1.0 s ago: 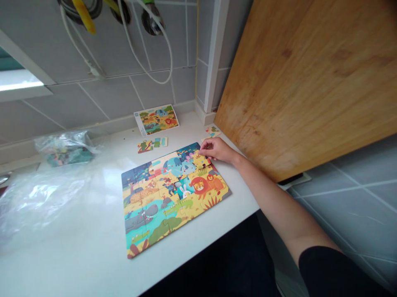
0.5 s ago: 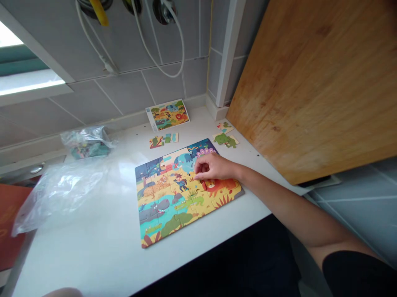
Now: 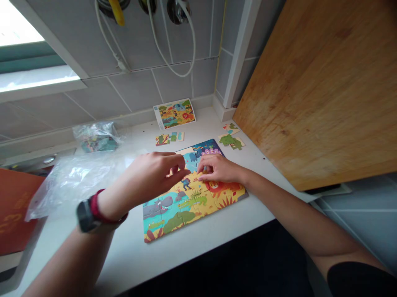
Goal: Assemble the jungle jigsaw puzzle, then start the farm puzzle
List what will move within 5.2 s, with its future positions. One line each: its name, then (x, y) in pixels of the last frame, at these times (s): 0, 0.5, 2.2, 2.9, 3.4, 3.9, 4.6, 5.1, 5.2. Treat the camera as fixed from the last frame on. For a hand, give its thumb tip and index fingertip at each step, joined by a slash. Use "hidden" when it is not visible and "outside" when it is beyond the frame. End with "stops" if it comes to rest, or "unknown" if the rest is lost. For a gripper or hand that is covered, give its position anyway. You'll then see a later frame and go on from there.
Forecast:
left hand: (184, 173)/(178, 173) (195, 182)/(183, 182) (157, 155)/(164, 153) (173, 152)/(177, 150) (174, 154)/(178, 153) (174, 154)/(178, 152) (170, 153)/(177, 151) (166, 145)/(169, 143) (163, 142)/(167, 140)
right hand: (199, 179)/(200, 176) (201, 174)/(207, 173) (215, 149)/(213, 135) (212, 221)/(186, 184) (213, 220)/(188, 185) unknown

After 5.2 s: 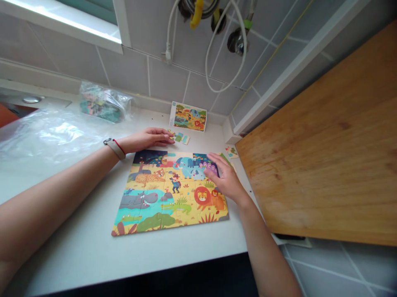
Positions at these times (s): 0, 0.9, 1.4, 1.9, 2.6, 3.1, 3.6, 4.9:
green treetop puzzle piece: (224, 158) (222, 159) (210, 156) (196, 162) (189, 168) (189, 168) (189, 168) (172, 143)
cream puzzle piece with green and orange spots: (231, 152) (231, 152) (231, 152) (228, 153) (224, 154) (224, 153) (218, 154) (221, 156)
left hand: (173, 139)/(175, 138) (177, 141)/(174, 143) (189, 150)/(186, 154) (196, 159)/(188, 166) (187, 160)/(186, 165) (187, 160)/(186, 164) (187, 159)/(186, 163) (173, 137)/(170, 142)
right hand: (206, 170)/(206, 155) (216, 161)/(222, 153) (210, 163)/(216, 155) (216, 160)/(220, 151) (221, 160)/(225, 152) (224, 159)/(227, 151) (224, 155)/(225, 153) (231, 154)/(230, 153)

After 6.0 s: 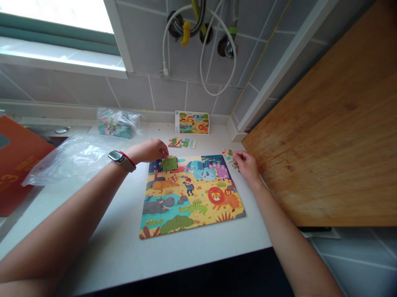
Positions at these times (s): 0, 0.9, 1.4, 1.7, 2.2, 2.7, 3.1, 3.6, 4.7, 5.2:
green treetop puzzle piece: (170, 164) (170, 164) (170, 165) (170, 165) (168, 162) (204, 170) (220, 165) (223, 171) (219, 163) (219, 162)
left hand: (163, 156)/(166, 159) (169, 162)/(169, 157) (166, 158)/(168, 158) (166, 158)/(167, 157) (168, 156)/(168, 155) (204, 168)/(195, 166) (202, 164)/(196, 170) (198, 168)/(195, 171) stops
right hand: (232, 154)/(231, 155) (231, 154)/(230, 155) (231, 153)/(230, 156) (230, 154)/(230, 156) (230, 154)/(229, 156) (217, 168)/(212, 162) (223, 164)/(218, 156) (224, 166)/(222, 164) (222, 158)/(221, 155) (222, 157)/(219, 157)

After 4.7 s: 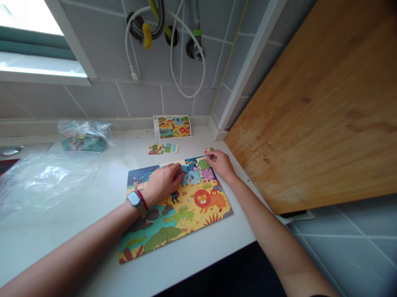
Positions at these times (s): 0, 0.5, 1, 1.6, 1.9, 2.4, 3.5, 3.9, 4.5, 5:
puzzle piece with teal stripes: (171, 148) (171, 148) (171, 148) (171, 148) (171, 148) (171, 148) (166, 147) (152, 133) (155, 146) (158, 146)
left hand: (180, 174)/(180, 176) (181, 174)/(179, 176) (181, 174)/(179, 176) (181, 174)/(180, 176) (179, 170)/(178, 176) (156, 143)/(151, 154) (163, 147)/(168, 136) (156, 138)/(148, 135) (159, 153)/(150, 151) (162, 154)/(152, 150)
right hand: (206, 158)/(204, 156) (206, 158)/(203, 157) (205, 157)/(203, 156) (207, 156)/(205, 155) (219, 150)/(217, 148) (228, 146)/(225, 145) (213, 153)/(211, 152) (221, 150)/(218, 149) (215, 163)/(219, 154) (215, 159)/(217, 153)

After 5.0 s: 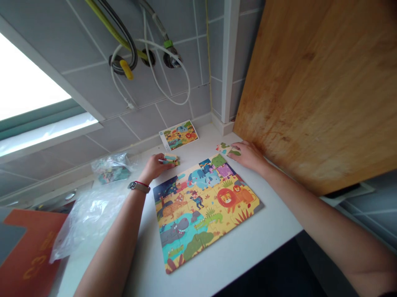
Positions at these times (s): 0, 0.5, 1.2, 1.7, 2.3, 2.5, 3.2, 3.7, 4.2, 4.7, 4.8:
puzzle piece with teal stripes: (170, 158) (169, 149) (183, 150) (203, 190) (203, 190) (204, 189) (203, 190) (204, 190) hidden hidden hidden
puzzle piece with brown branches: (174, 163) (181, 156) (216, 157) (226, 166) (227, 168) (223, 157) (225, 169) (228, 172) stops
left hand: (175, 165)/(166, 164) (180, 155)/(177, 151) (193, 156)/(192, 156) (204, 187)/(190, 202) (200, 181)/(189, 191) (202, 183)/(191, 193) stops
right hand: (229, 154)/(229, 146) (225, 150)/(222, 147) (221, 159)/(216, 147) (222, 160)/(226, 157) (221, 163)/(225, 160) (222, 157)/(220, 151) (222, 166)/(221, 159) (223, 167)/(225, 163) (223, 165)/(220, 164) stops

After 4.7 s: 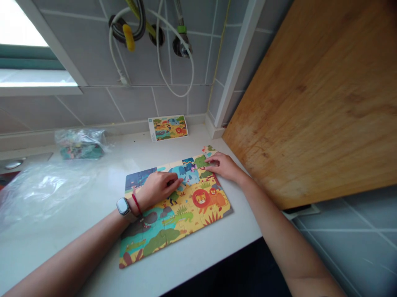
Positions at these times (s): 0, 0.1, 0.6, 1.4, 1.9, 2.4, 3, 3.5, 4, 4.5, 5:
left hand: (181, 180)/(171, 189) (181, 180)/(171, 189) (181, 180)/(170, 189) (181, 179)/(170, 188) (181, 179)/(170, 188) (188, 185)/(185, 187) (204, 205)/(205, 181) (205, 202)/(205, 181) (210, 193)/(206, 179) stops
right hand: (205, 169)/(203, 162) (205, 169)/(203, 163) (205, 170)/(201, 166) (199, 174)/(196, 161) (205, 167)/(205, 165) (205, 169)/(197, 167) (207, 163)/(194, 158) (204, 168)/(195, 161) (207, 167)/(195, 163) (200, 160)/(196, 157) (199, 160)/(191, 160)

